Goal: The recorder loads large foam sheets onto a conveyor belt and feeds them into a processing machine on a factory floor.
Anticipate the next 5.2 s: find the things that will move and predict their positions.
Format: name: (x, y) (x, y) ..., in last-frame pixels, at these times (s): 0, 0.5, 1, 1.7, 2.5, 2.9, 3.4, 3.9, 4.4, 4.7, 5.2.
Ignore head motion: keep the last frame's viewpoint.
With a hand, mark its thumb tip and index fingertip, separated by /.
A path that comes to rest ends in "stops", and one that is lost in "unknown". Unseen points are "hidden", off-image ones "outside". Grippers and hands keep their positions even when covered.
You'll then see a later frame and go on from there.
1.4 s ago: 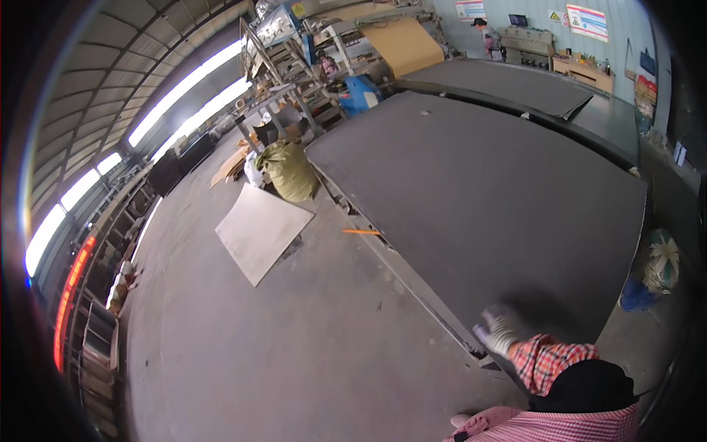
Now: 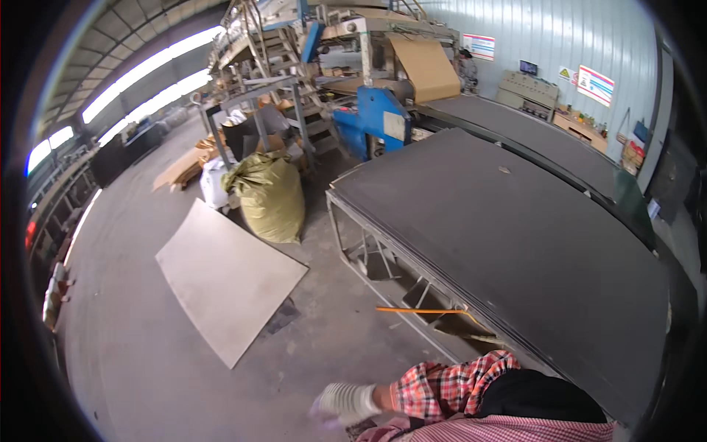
large tan sheet: (425, 69) (425, 69) (425, 69) (425, 69) (425, 69) (425, 69) (425, 69) (425, 69) (425, 69) (390, 91) (392, 91)
left hand: outside (250, 295)/(251, 293) (295, 295)/(297, 298) (292, 172)/(294, 173) (308, 181)/(308, 184) (340, 147)/(341, 150) (327, 156)/(328, 157) (338, 127)/(338, 128) (337, 139)/(337, 140) (340, 131)/(341, 133) (355, 103)/(357, 105)
right hand: (332, 422)/(324, 411) (404, 287)/(413, 282) (373, 184)/(386, 180) (384, 197)/(394, 192) (361, 164)/(365, 168) (387, 189)/(389, 194) (358, 120)/(359, 122) (364, 106)/(365, 110) (387, 96)/(390, 103) (406, 104)/(408, 110) (410, 105)/(409, 110)

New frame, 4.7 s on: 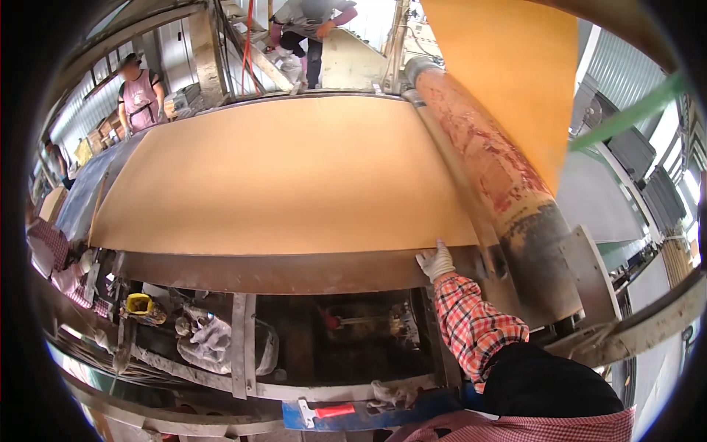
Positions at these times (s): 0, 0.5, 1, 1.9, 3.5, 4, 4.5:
large tan sheet: (289, 177) (300, 172) (300, 164) (346, 137) (318, 112) (298, 159) (298, 159)
left hand: outside (342, 400)/(339, 390) (351, 267)/(353, 272) (303, 185)/(303, 187) (186, 160)/(194, 158) (221, 256)/(226, 252) outside
right hand: (442, 239)/(433, 245) (450, 236)/(438, 246) (450, 209)/(445, 216) (427, 180)/(417, 189) (467, 166)/(452, 162) (346, 260)/(332, 259) (369, 415)/(369, 412)

